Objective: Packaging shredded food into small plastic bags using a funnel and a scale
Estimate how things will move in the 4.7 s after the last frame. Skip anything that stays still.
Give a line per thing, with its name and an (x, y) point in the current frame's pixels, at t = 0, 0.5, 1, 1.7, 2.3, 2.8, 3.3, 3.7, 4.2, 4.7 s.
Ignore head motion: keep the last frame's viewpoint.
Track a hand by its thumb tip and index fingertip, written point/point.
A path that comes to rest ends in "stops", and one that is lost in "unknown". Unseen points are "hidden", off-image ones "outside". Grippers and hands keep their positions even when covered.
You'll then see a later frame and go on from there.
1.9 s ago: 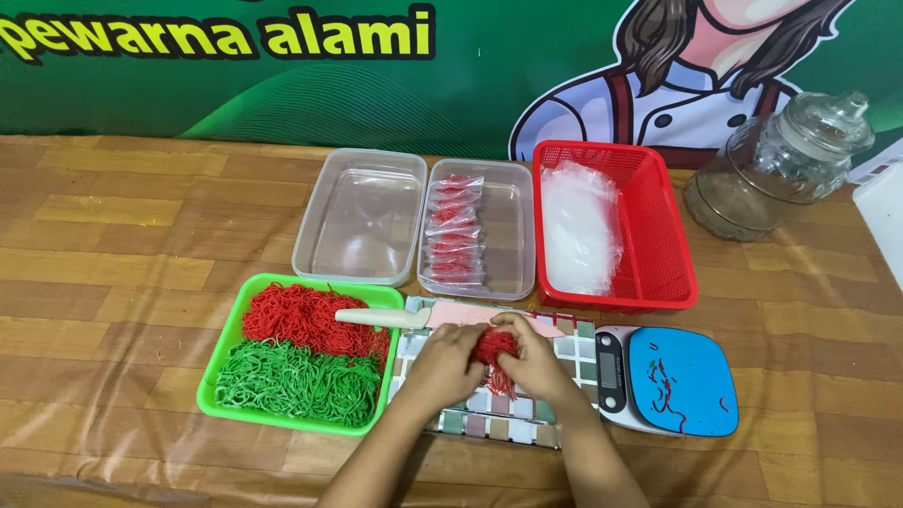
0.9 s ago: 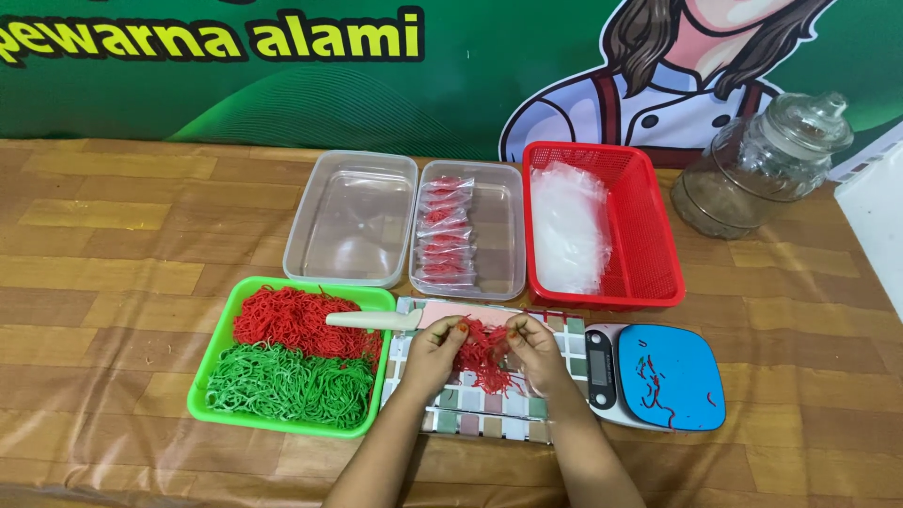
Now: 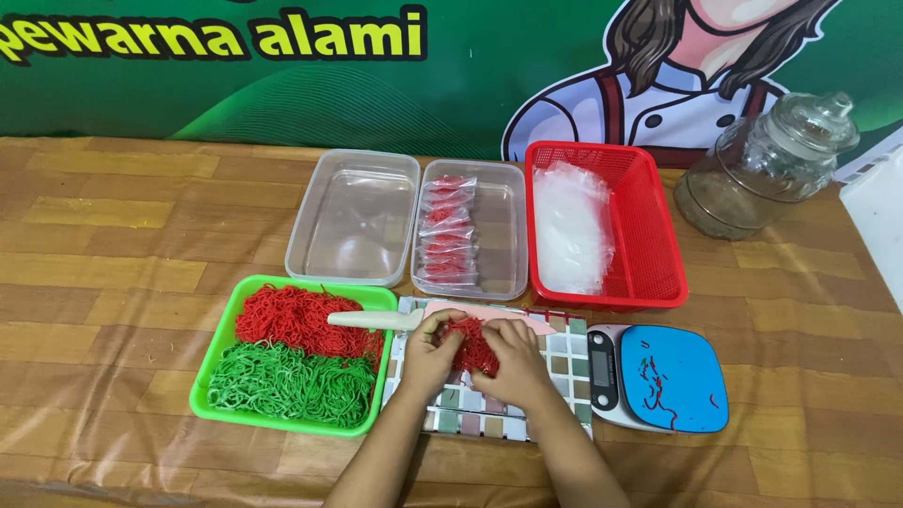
bunch of red shredded noodles: (476, 349) (490, 346) (487, 353) (488, 357) (485, 359) (489, 354) stops
left hand: (462, 333)/(463, 314) (490, 355)/(490, 320) (468, 329)/(467, 320) (470, 334)/(467, 323) (466, 340)/(473, 324) (490, 360)/(495, 329) (473, 336)/(477, 326) (467, 349)/(479, 324) (478, 340)/(483, 320) (468, 333)/(478, 319)
right hand: (474, 373)/(477, 336) (505, 338)/(504, 321) (501, 338)/(500, 324) (510, 333)/(502, 333) (493, 367)/(480, 337) (508, 335)/(503, 324) (502, 354)/(493, 330) (497, 339)/(496, 328) (511, 332)/(507, 322) (508, 337)/(503, 330)

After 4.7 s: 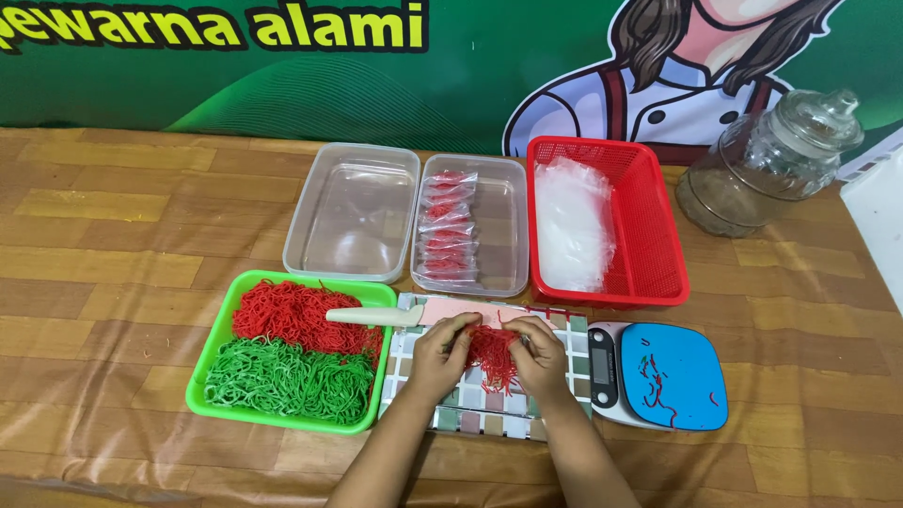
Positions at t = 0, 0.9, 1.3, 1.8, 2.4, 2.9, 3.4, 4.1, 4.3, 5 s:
bunch of red shredded noodles: (492, 353) (478, 352) (482, 354) (484, 354) (492, 355) (479, 350) (513, 330) (679, 338) (682, 358) (666, 376)
left hand: (467, 331)/(478, 317) (443, 328)/(453, 319) (426, 322)/(436, 311) stops
right hand: (508, 335)/(502, 327) (471, 365)/(470, 334) (498, 337)/(488, 324) (495, 342)/(483, 327) (521, 344)/(506, 331) (494, 367)/(487, 340) (514, 338)/(511, 309) (672, 344)/(681, 318) (689, 368)/(697, 330) (703, 366)/(699, 360)

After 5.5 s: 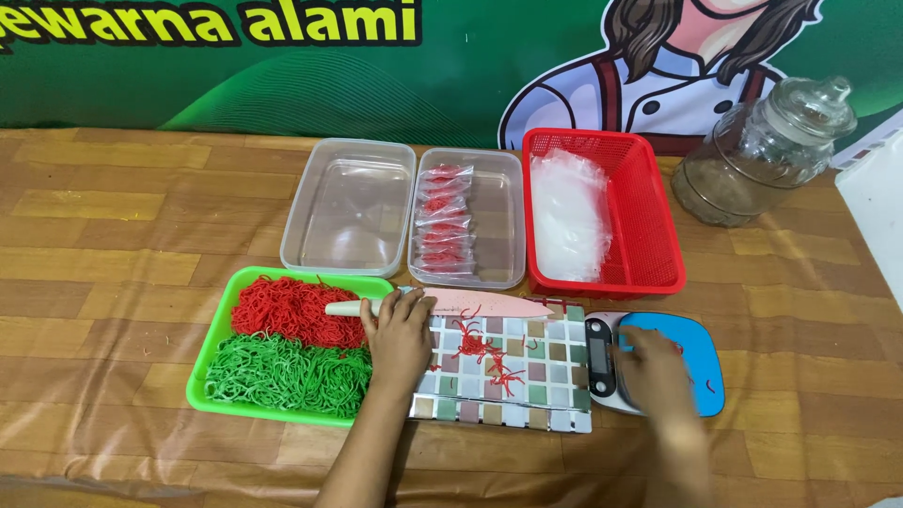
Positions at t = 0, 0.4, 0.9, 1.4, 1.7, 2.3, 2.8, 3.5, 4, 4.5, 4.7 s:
small clear plastic bag: hidden hidden hidden hidden hidden hidden (572, 250) (486, 307) (482, 318) (485, 324) (481, 332)
left hand: (425, 320)/(432, 300) (425, 322)/(432, 300) (425, 316)/(433, 304) (425, 315)/(433, 303) (425, 317)/(434, 304) (424, 316)/(433, 305) (423, 316)/(432, 304) (462, 330)/(458, 311) (455, 312)/(463, 305) (466, 322)/(474, 328) (485, 351)/(476, 339)
right hand: (616, 351)/(620, 329) (498, 374)/(498, 349) (498, 353)/(498, 343) (512, 346)/(505, 332) (563, 276)/(564, 259) (561, 269)/(572, 251) (592, 244)/(587, 236) (504, 308)/(509, 299) (503, 319)/(498, 325) (496, 317)/(488, 310) (504, 316)/(496, 322)

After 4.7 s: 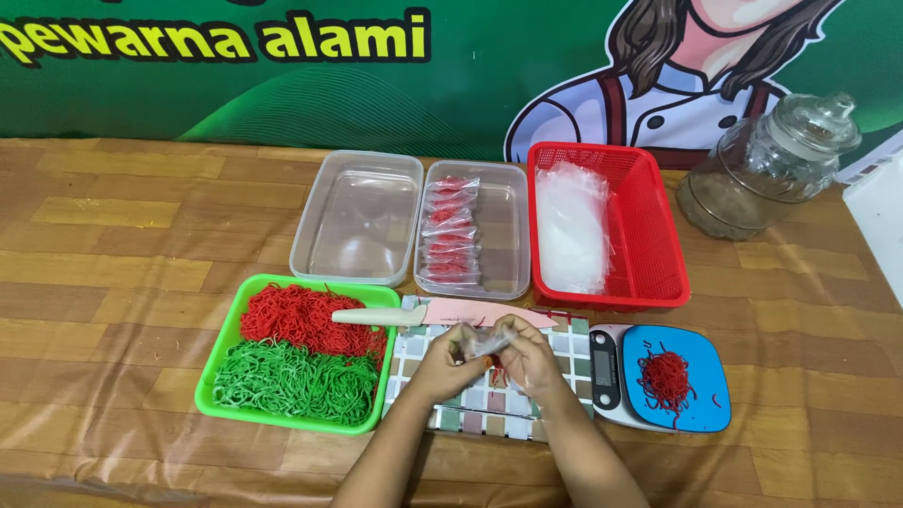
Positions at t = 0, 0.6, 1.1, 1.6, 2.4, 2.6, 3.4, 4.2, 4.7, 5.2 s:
bunch of red shredded noodles: (665, 378) (665, 378) (665, 378) (665, 378) (665, 378) (665, 378) (665, 378) (652, 364) (676, 366) (613, 340)
small clear plastic bag: (484, 341) (493, 337) (479, 348) (480, 340) (481, 323) (483, 334) (482, 326) (484, 325) (484, 326) (487, 334)
left hand: (488, 360)/(478, 348) (484, 348)/(482, 357) (466, 325)/(462, 346) (466, 337)/(451, 320) (480, 338)/(491, 332) (468, 341)/(484, 328) (457, 324)/(459, 330) (459, 327)/(458, 336) (460, 329)/(460, 338) (464, 333)/(465, 339)
right hand: (507, 325)/(499, 331) (504, 322)/(518, 325) (487, 372)/(484, 357) (492, 343)/(490, 358) (500, 331)/(489, 314) (502, 332)/(488, 318) (550, 330)/(546, 317) (634, 350)/(652, 344) (668, 338)/(668, 350) (627, 296)/(622, 320)

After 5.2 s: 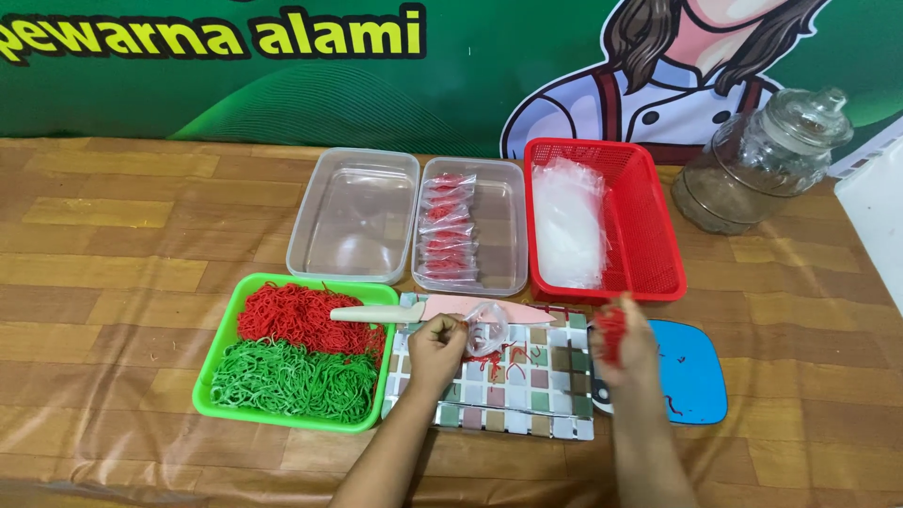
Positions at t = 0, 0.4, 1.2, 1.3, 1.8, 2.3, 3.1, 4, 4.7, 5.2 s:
bunch of red shredded noodles: (611, 333) (509, 323) (487, 338) stops
small clear plastic bag: (485, 329) (489, 345) stops
right hand: (624, 289)/(620, 313) (520, 293)/(511, 296) (503, 349)/(487, 323) (506, 351)/(490, 321) (537, 335)/(524, 326) (627, 386)/(685, 351) (645, 333)/(644, 338) (646, 353)/(649, 335) (658, 344)/(650, 341) (512, 337)/(500, 335)

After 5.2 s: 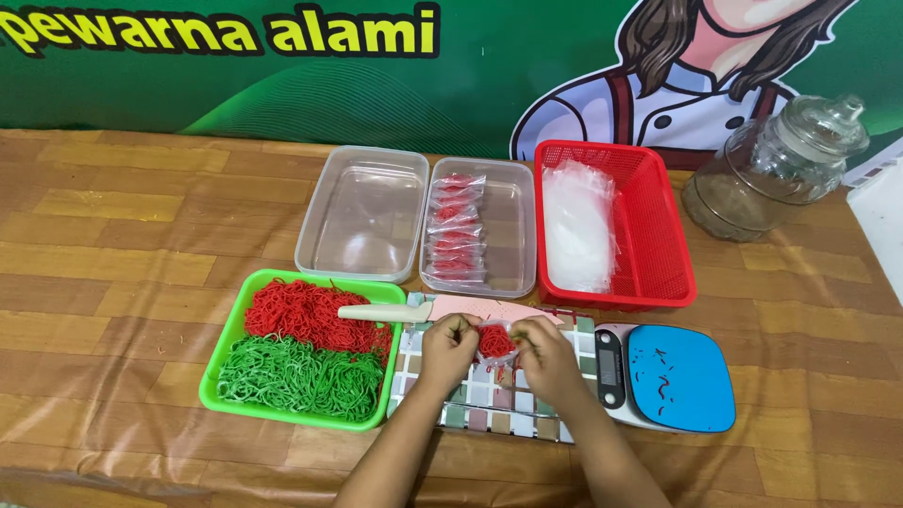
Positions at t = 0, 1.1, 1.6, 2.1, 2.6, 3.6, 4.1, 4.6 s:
bunch of red shredded noodles: (494, 341) (494, 350) (504, 346) (515, 335) (503, 343) (491, 363) (491, 370) (492, 372)
small clear plastic bag: (494, 344) (495, 350) (503, 345) (513, 332) (505, 336) (494, 353) stops
left hand: (472, 333)/(468, 344) (472, 334)/(470, 345) (472, 326)/(465, 323) (499, 354)/(500, 324) (492, 338)/(486, 335) (479, 328)/(480, 323) (458, 316)/(448, 306) (495, 338)/(498, 338)
right hand: (520, 340)/(509, 337) (488, 379)/(492, 323) (491, 363)/(503, 338) (498, 359)/(518, 311) (513, 344)/(526, 341) (495, 360)/(509, 309) (500, 360)/(499, 316) (508, 346)/(509, 351)

